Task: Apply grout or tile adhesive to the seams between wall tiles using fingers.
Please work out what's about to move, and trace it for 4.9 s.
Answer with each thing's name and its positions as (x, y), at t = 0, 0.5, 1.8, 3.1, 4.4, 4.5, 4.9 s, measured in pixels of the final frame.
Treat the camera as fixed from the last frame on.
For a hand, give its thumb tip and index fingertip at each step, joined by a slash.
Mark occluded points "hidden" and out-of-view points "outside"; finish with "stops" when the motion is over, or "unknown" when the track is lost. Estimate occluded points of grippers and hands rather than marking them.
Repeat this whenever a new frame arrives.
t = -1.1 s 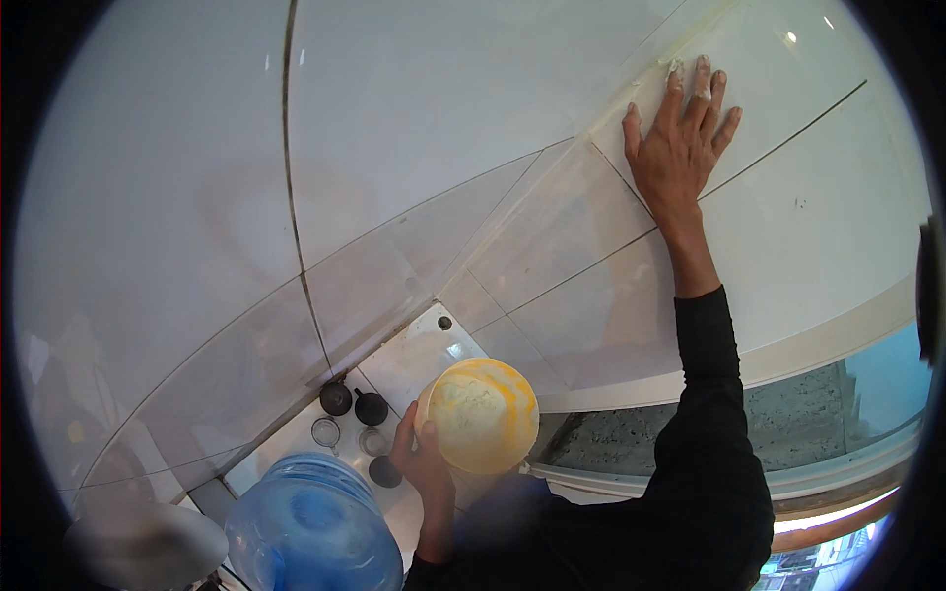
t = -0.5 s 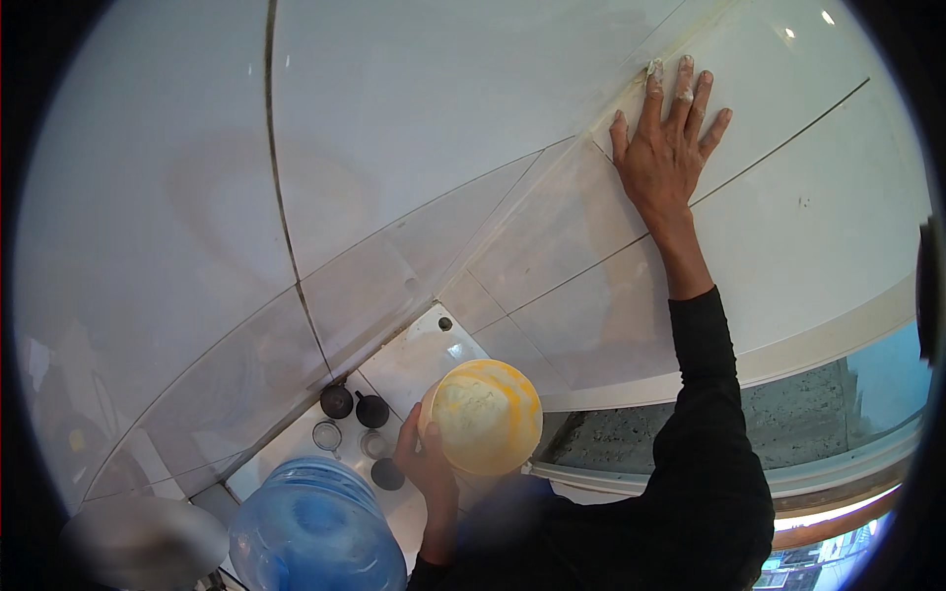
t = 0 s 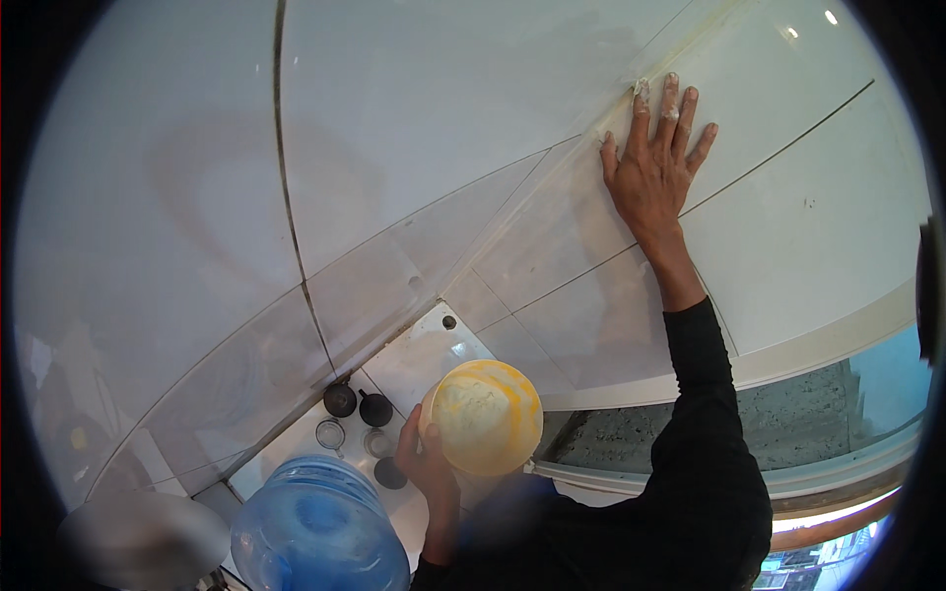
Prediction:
left hand: (431, 424)/(419, 407) (422, 421)/(413, 405) (421, 422)/(413, 405) (441, 416)/(430, 398) (406, 431)/(399, 412) stops
right hand: (610, 134)/(636, 88) (582, 229)/(577, 192) (690, 101)/(641, 99) (692, 63)/(645, 71) (624, 130)/(661, 75) (621, 129)/(656, 74) (607, 139)/(638, 85)

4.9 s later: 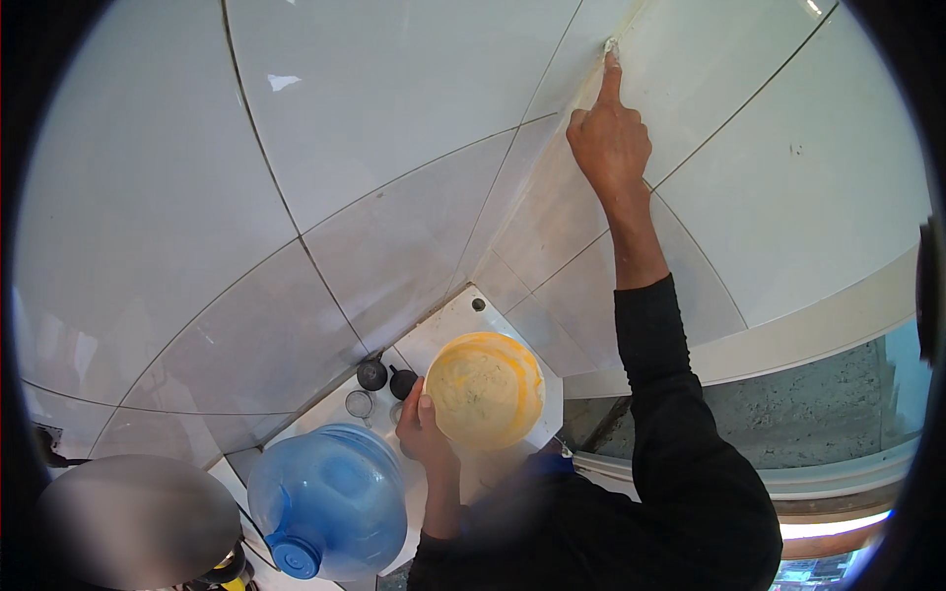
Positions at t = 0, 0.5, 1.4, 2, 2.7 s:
yellow bowl of grout: (485, 390) (481, 387) (474, 382) (467, 415) (466, 418)
right hand: (591, 116)/(614, 60) (576, 138)/(601, 83) (576, 406)/(541, 397) (547, 192)/(578, 153) (560, 108)/(588, 61)

